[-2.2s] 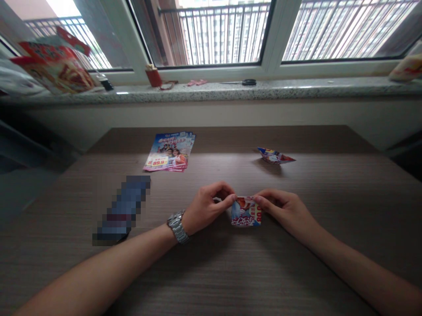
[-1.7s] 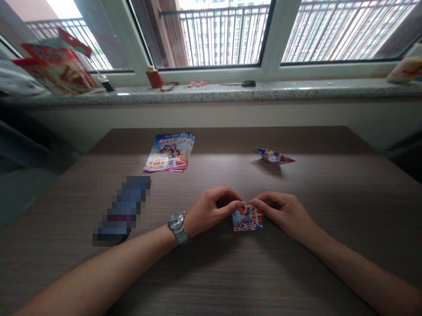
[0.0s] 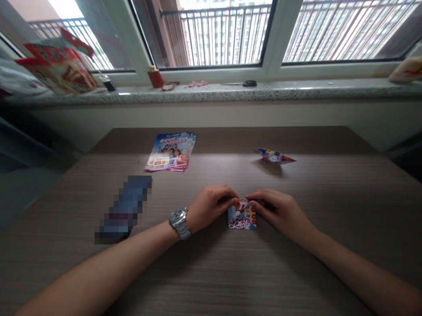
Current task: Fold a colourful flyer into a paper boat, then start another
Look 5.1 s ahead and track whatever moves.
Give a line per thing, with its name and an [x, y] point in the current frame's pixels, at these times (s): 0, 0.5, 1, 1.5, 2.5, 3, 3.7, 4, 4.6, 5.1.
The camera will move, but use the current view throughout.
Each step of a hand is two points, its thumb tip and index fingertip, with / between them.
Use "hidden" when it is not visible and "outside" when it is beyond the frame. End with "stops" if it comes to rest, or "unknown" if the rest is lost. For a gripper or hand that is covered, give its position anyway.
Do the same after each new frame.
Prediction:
small folded colourful flyer: [242, 215] [240, 217] [243, 214] [248, 208] [248, 207] [249, 203] stops
left hand: [238, 200]/[239, 204] [240, 202]/[240, 206] [239, 202]/[243, 199] [243, 217]/[252, 201] [242, 215]/[251, 197] [243, 216]/[250, 196] [241, 214]/[250, 195] [241, 214]/[249, 194] [232, 211]/[242, 199] [235, 217]/[246, 208]
right hand: [252, 204]/[245, 202] [250, 205]/[246, 205] [253, 201]/[248, 202] [257, 197]/[253, 197] [258, 203]/[252, 199] [257, 200]/[253, 198] [258, 200]/[253, 198] [254, 210]/[245, 193] [261, 210]/[247, 192] [260, 206]/[247, 190]

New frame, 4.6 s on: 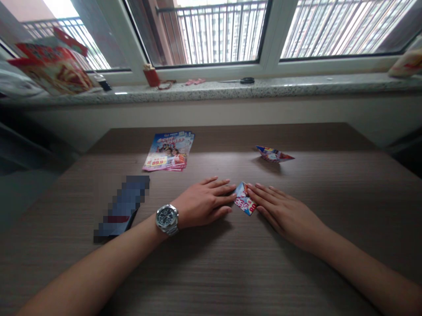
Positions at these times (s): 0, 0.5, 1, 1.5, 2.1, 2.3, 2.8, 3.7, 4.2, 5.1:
left hand: [230, 210]/[240, 198] [233, 217]/[243, 207] [237, 233]/[250, 214] [238, 234]/[251, 215] [238, 236]/[252, 216] [238, 237]/[254, 214] [237, 232]/[250, 215] [237, 219]/[244, 197] [234, 206]/[240, 195] [235, 207]/[241, 199]
right hand: [259, 209]/[245, 191] [258, 204]/[245, 188] [259, 205]/[246, 188] [260, 199]/[248, 186] [258, 196]/[248, 181] [258, 196]/[248, 180] [258, 197]/[248, 181] [257, 205]/[244, 191] [257, 206]/[245, 192] [262, 200]/[255, 196]

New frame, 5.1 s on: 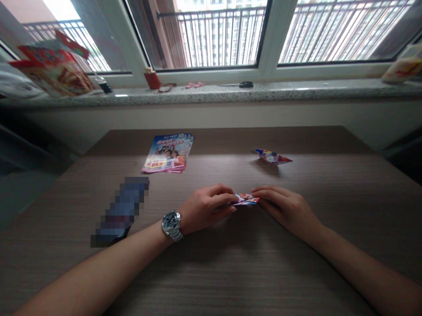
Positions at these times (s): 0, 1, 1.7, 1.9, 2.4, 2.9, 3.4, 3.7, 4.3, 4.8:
small folded colourful flyer: [245, 200] [243, 199] [242, 201] [242, 201] [241, 201] [240, 197] [240, 195] [239, 193] [235, 190] [239, 195]
left hand: [234, 209]/[239, 201] [235, 210]/[242, 199] [236, 221]/[246, 203] [236, 222]/[246, 203] [235, 220]/[246, 206] [234, 213]/[240, 201] [236, 215]/[242, 200] [236, 216]/[242, 199] [235, 214]/[240, 194] [235, 219]/[242, 198]
right hand: [260, 202]/[253, 198] [255, 199]/[249, 192] [253, 203]/[242, 194] [253, 203]/[241, 195] [253, 203]/[241, 195] [255, 204]/[244, 199] [252, 207]/[242, 195] [252, 207]/[242, 193] [253, 211]/[242, 199] [254, 208]/[242, 195]

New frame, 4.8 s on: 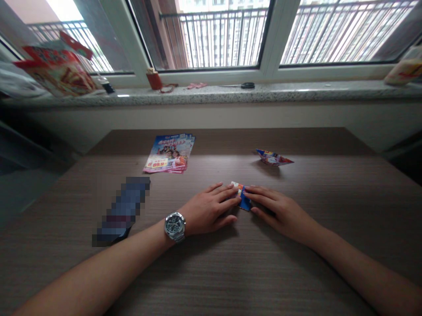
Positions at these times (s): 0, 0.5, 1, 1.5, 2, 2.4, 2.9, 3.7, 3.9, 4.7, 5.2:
small folded colourful flyer: [241, 196] [239, 196] [240, 204] [241, 202] [241, 201] [241, 199] [240, 198] [240, 197] [241, 198] [245, 201] [246, 203]
left hand: [236, 220]/[244, 199] [236, 215]/[243, 198] [237, 215]/[243, 204] [236, 212]/[242, 205] [235, 210]/[237, 205] [235, 208]/[235, 204] [233, 202]/[231, 198] [235, 201]/[236, 197] [236, 207]/[243, 198] [237, 212]/[247, 203] [231, 208]/[247, 203]
right hand: [255, 209]/[244, 195] [255, 209]/[243, 198] [255, 213]/[242, 207] [255, 214]/[242, 210] [255, 211]/[245, 209] [254, 207]/[249, 207] [254, 201]/[250, 199] [250, 207]/[238, 197] [250, 207]/[238, 197] [248, 206]/[242, 194] [249, 206]/[249, 197]

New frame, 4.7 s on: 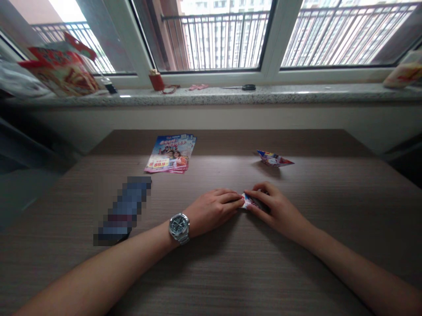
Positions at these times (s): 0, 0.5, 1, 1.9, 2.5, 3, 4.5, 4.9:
small folded colourful flyer: [246, 201] [247, 203] [251, 208] [248, 206] stops
left hand: [239, 212]/[248, 203] [233, 208]/[248, 204] [238, 208]/[250, 202] [239, 202]/[242, 197] [240, 204]/[242, 200] [239, 204]/[242, 198] [239, 201]/[238, 199] [239, 200]/[237, 200]
right hand: [249, 206]/[244, 194] [251, 206]/[250, 197] [251, 203]/[250, 201] stops

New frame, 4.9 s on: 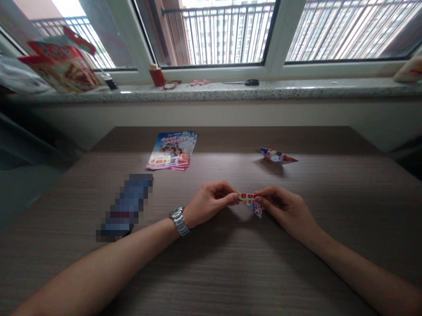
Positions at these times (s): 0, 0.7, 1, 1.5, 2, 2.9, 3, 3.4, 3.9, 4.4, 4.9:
small folded colourful flyer: [251, 203] [252, 203] [251, 206] [250, 206] [251, 204] [247, 204] [247, 205] [247, 214] [243, 207] [241, 216] [242, 207]
left hand: [242, 198]/[239, 198] [242, 199]/[242, 199] [244, 203]/[242, 203] [243, 204]/[238, 205] [243, 203]/[238, 206] [243, 202]/[241, 204] [244, 204]/[241, 207] [246, 210]/[245, 211] [243, 203]/[240, 205] [245, 208]/[242, 210] [241, 199]/[238, 201]
right hand: [257, 200]/[254, 198] [258, 201]/[254, 197] [257, 203]/[253, 200] [256, 204]/[252, 200] [255, 201]/[253, 204] [253, 204]/[250, 206] [253, 205]/[250, 209] [252, 211]/[250, 215] [253, 207]/[249, 213] [252, 214]/[250, 220] [256, 201]/[255, 210]

